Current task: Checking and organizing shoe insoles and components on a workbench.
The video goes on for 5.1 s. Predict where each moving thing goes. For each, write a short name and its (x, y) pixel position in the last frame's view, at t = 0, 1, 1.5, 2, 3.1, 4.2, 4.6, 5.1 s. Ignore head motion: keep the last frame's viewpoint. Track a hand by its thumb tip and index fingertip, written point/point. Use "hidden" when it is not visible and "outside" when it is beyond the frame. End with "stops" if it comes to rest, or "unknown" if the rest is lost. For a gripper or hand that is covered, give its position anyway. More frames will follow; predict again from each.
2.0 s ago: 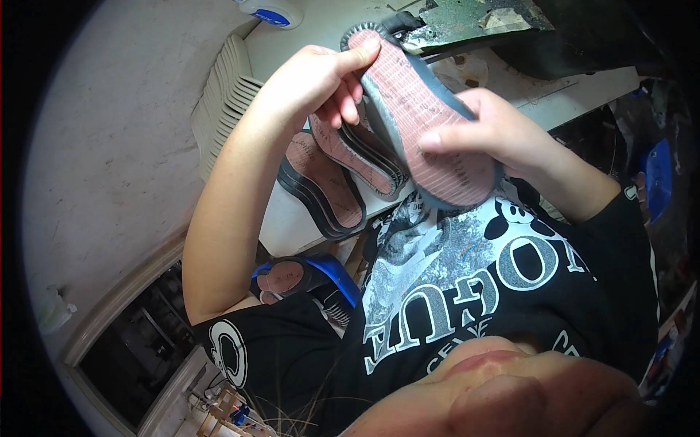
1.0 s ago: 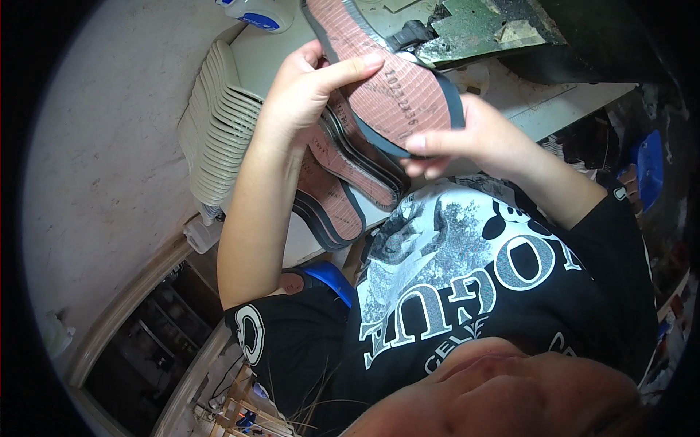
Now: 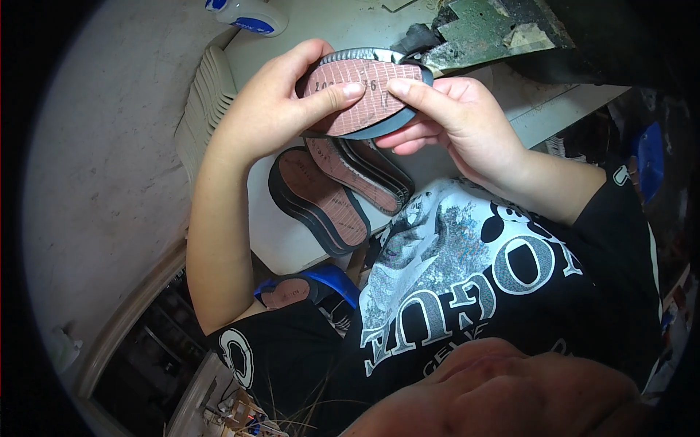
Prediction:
pink insole with dark edging: (352, 96) (363, 109) (338, 105) (342, 134) (342, 145) hidden hidden hidden
pink insole with dark edging: (322, 197) (322, 197) (322, 197) (320, 178) (309, 191) (371, 125) (376, 87) (356, 56)
left hand: (360, 92)/(342, 71) (349, 78)/(335, 115) (299, 52)/(303, 82) (322, 177)/(308, 191) (318, 186)/(271, 187) (329, 97)/(308, 82) (313, 50)/(312, 42) (295, 18)/(284, 25)
right hand: (400, 82)/(385, 114) (379, 115)/(366, 112) (380, 146)/(403, 167) (371, 170)/(392, 160) (375, 168)/(393, 154) (401, 100)/(401, 117) (438, 127)/(436, 150) (406, 88)/(385, 117)

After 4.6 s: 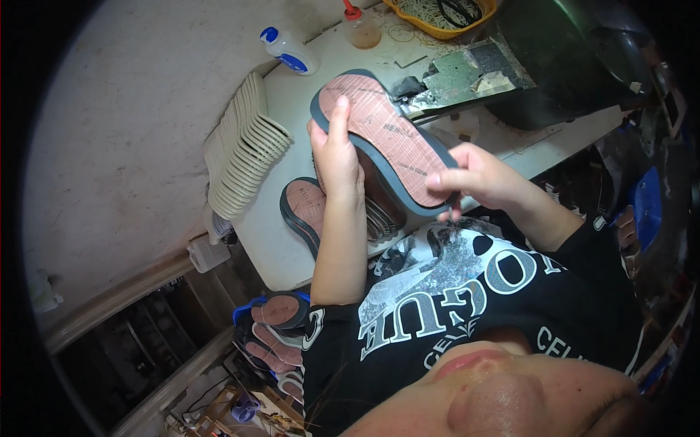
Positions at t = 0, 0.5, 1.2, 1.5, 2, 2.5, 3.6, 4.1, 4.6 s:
pink insole with dark edging: (385, 138) (373, 111) (387, 134) (366, 140) (408, 173) (399, 134) (381, 130) (365, 147) (378, 151)
left hand: (339, 100)/(340, 93) (329, 70)/(318, 73) (394, 134)/(372, 120) (384, 124)/(364, 131) (382, 112)/(369, 146) (372, 80)/(355, 110) (376, 126)/(378, 99) (366, 136)/(346, 132) (367, 118)/(356, 142)
right hand: (429, 174)/(427, 195) (408, 141)/(388, 164) (420, 131)/(397, 162) (410, 113)/(388, 142) (405, 134)/(397, 148) (420, 159)/(410, 165) (408, 149)/(398, 173) (398, 123)/(392, 157) (391, 152)/(386, 160)

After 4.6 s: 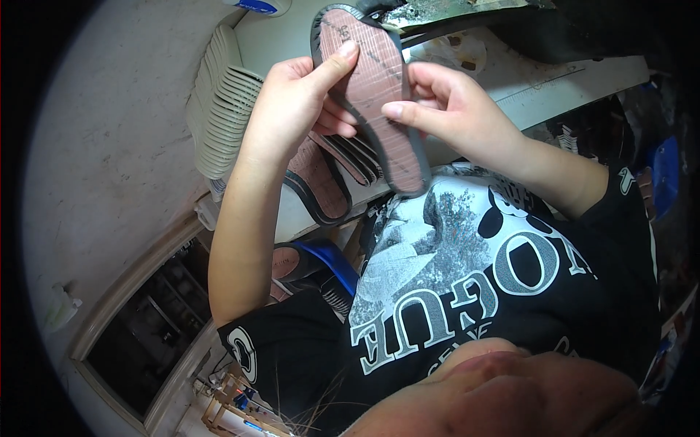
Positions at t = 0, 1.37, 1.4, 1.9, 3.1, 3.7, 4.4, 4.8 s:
pink insole with dark edging: (374, 93) (336, 142) (334, 140) (313, 119) hidden hidden hidden hidden
pink insole with dark edging: (317, 180) (320, 163) (320, 163) (329, 165) (345, 153) (354, 111) (366, 68) (364, 57)
left hand: (354, 52)/(346, 83) (331, 172)/(305, 177) (331, 169)/(307, 176) (304, 173)/(305, 178) (292, 130)/(309, 102) (321, 77)/(312, 57) (309, 18)/(328, 13) (359, 37)/outside
right hand: (388, 96)/(384, 105) (372, 179)/(401, 174) (366, 175)/(395, 172) (360, 176)/(373, 160) (382, 141)/(357, 121) (382, 79)/(388, 105) (422, 131)/(414, 151) (410, 85)/(400, 120)

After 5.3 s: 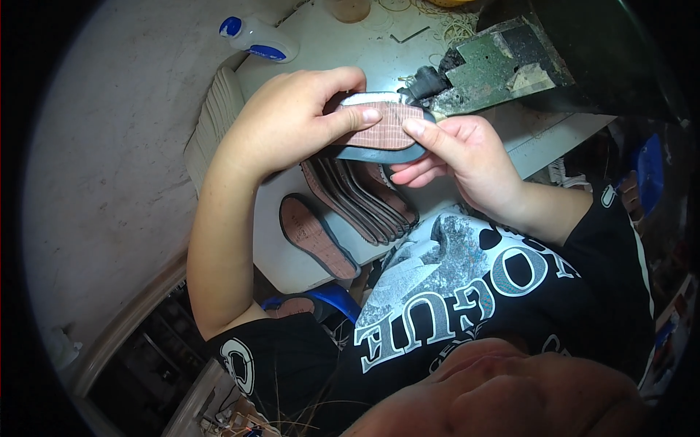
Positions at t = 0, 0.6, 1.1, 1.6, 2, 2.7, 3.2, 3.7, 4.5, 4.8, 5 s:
pink insole with dark edging: (377, 126) (402, 166) (397, 129) (380, 115) (387, 123) (362, 145) (386, 142) (366, 131) (317, 171) hidden hidden
pink insole with dark edging: (316, 235) (316, 235) (316, 235) (316, 235) (316, 235) (316, 235) (316, 235) (316, 235) (284, 213) (307, 202) (320, 216)
left hand: (375, 118)/(347, 105) (376, 99)/(365, 140) (351, 69)/(332, 108) (386, 109)/(363, 88) (376, 100)/(352, 39) (360, 131)/(346, 123) (377, 121)/(367, 149) (343, 102)/(335, 123) (319, 214)/(276, 227) (319, 214)/(286, 198) (294, 189)/(291, 158)
right hand: (414, 122)/(400, 155) (398, 120)/(393, 130) (428, 170)/(415, 162) (403, 174)/(394, 170) (406, 169)/(395, 176) (404, 111)/(391, 144) (400, 151)/(386, 139) (411, 176)/(440, 188) (351, 213)/(377, 199) (348, 212)/(342, 191) (379, 209)/(360, 195)

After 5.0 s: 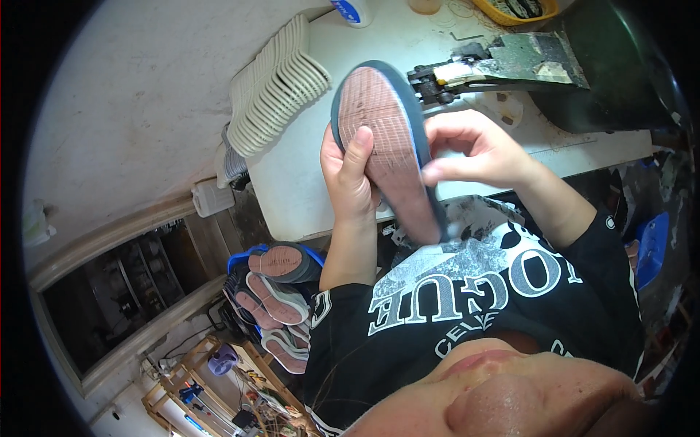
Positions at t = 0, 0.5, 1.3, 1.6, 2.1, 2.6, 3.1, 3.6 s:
pink insole with dark edging: (388, 147) (424, 120) (444, 86) (448, 91) (445, 99) (411, 139) (478, 127) (447, 89)
left hand: (353, 131)/(354, 109) (396, 89)/(379, 71) (412, 34)/(395, 31) (442, 99)/(445, 65) (448, 97)/(429, 80) (433, 85)/(412, 105) (450, 72)/(416, 106) (449, 89)/(435, 74)
right hand: (428, 176)/(412, 159) (439, 118)/(442, 144) (472, 141)/(455, 158) (476, 113)/(453, 130) (474, 118)/(447, 133) (461, 89)/(448, 107) (501, 185)/(487, 171) (454, 117)/(440, 115)

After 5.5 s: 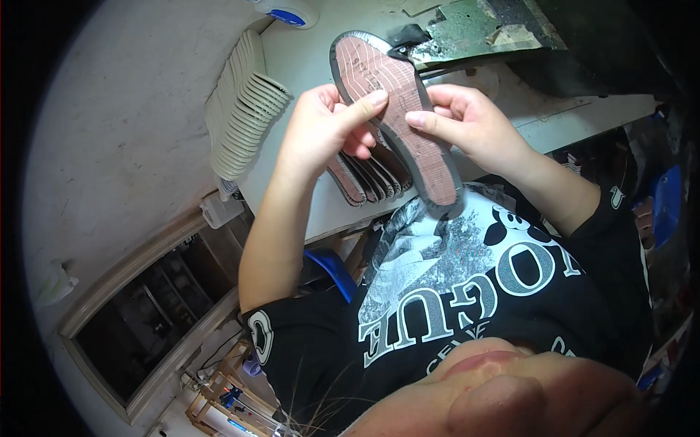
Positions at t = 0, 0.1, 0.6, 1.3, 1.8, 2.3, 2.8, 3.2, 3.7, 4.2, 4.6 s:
pink insole with dark edging: (396, 115) (401, 113) (358, 113) (353, 99) (331, 125) (338, 165) (336, 166) (346, 142) (368, 147) (352, 160) hidden
stack of pink insoles: (372, 177) (372, 177) (372, 177) (378, 109) (362, 121) (361, 126) (350, 139) (352, 130) (347, 123) (355, 149) (374, 149)
left hand: (384, 93)/(371, 112) (389, 95)/(376, 112) (316, 73)/(325, 87) (379, 107)/(330, 110) (354, 140)/(335, 133) (349, 153)/(318, 156) (349, 153)/(312, 163) (361, 151)/(340, 149) (392, 178)/(335, 118) (353, 167)/(291, 163) (395, 171)/(354, 124)
right hand: (413, 119)/(402, 115) (433, 148)/(421, 147) (377, 156)/(381, 158) (390, 110)/(397, 65) (378, 154)/(374, 104) (392, 144)/(371, 81) (398, 152)/(359, 100) (388, 155)/(353, 89) (388, 169)/(372, 87) (397, 154)/(348, 106) (402, 152)/(369, 113)

